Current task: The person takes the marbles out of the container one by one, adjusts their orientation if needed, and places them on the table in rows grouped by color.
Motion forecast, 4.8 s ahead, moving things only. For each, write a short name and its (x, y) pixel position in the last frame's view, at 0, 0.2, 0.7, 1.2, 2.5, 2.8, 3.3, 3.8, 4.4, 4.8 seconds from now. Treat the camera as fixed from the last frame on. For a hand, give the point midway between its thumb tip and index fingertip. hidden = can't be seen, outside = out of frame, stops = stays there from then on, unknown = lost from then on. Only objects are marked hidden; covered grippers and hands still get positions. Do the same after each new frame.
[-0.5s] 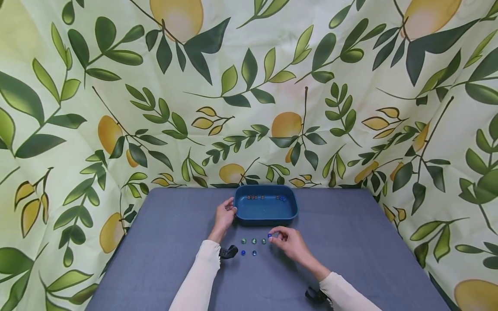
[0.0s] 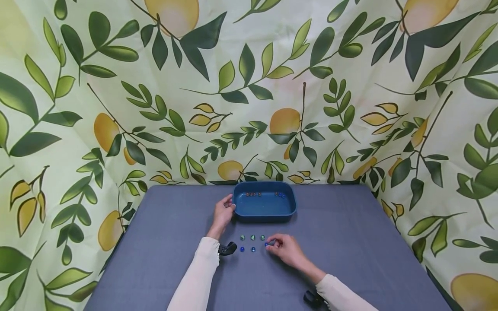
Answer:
left hand: (235, 201) (235, 202) (235, 202) (235, 201) (235, 202) (234, 202) (235, 202) (237, 193) (265, 193) (275, 198)
right hand: (269, 249) (267, 251) (266, 252) (273, 242) (301, 196) (298, 199) stops

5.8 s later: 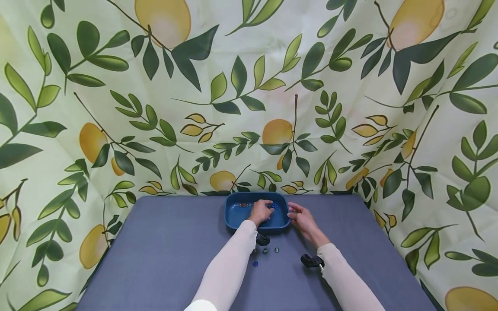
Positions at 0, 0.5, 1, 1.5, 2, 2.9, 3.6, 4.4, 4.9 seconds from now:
blue marble: hidden hidden hidden hidden hidden (278, 210) (276, 203) (272, 230) (268, 246)
left hand: (276, 207) (279, 208) (276, 207) (277, 210) (279, 212) (283, 211) (280, 205) (275, 235) (271, 250)

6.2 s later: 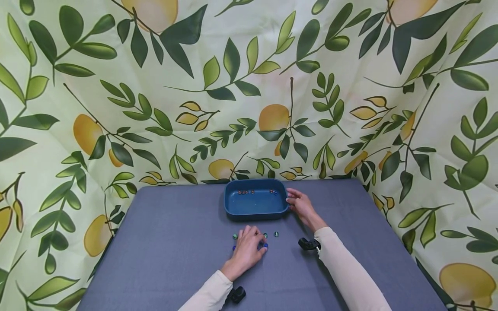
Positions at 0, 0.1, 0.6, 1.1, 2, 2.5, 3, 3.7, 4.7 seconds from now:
left hand: (269, 248) (269, 249) (266, 242) (253, 211) (269, 192) (273, 195) (277, 195) (279, 196) (280, 200)

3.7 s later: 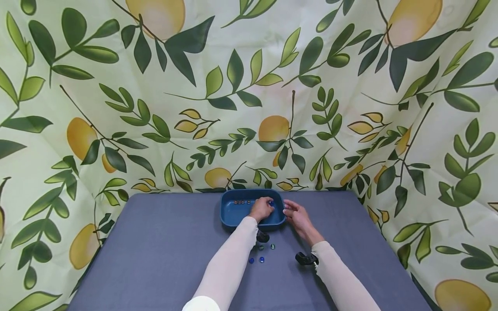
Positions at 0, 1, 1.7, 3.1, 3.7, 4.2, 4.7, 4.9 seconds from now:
blue marble: (271, 203) (272, 206) (271, 200) (275, 221) (271, 240) (272, 251) stops
left hand: (276, 206) (277, 210) (275, 204) (280, 224) (276, 243) (276, 255) stops

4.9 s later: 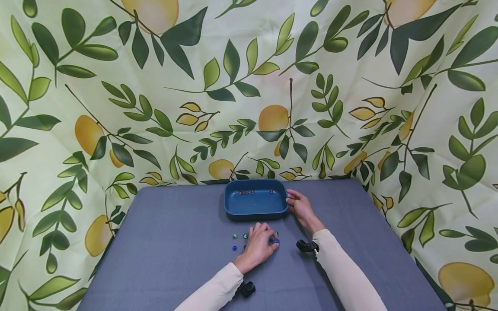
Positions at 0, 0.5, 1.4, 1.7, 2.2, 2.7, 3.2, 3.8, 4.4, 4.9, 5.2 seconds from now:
left hand: (281, 245) (281, 247) (246, 219) (229, 206) (224, 202) stops
right hand: (290, 195) (290, 196) (290, 196) (290, 196) (290, 196) (290, 196) (291, 197) (295, 189) (273, 179) (260, 180) (256, 182)

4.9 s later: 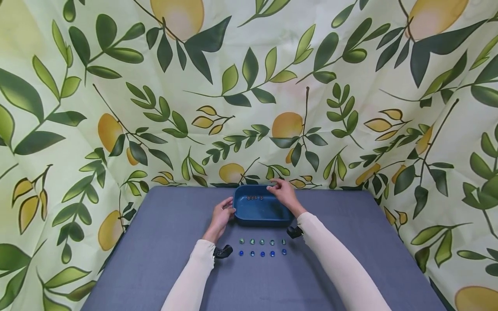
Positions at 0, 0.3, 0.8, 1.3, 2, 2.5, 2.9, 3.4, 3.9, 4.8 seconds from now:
red marble: (261, 198) (261, 198) (261, 198) (261, 198) (261, 198) (262, 198) (262, 198) (266, 196) (267, 197) (265, 220)
right hand: (271, 185) (267, 187) (265, 188) (261, 194) (263, 199) (263, 200) (263, 199) (267, 197) (269, 200) (266, 225)

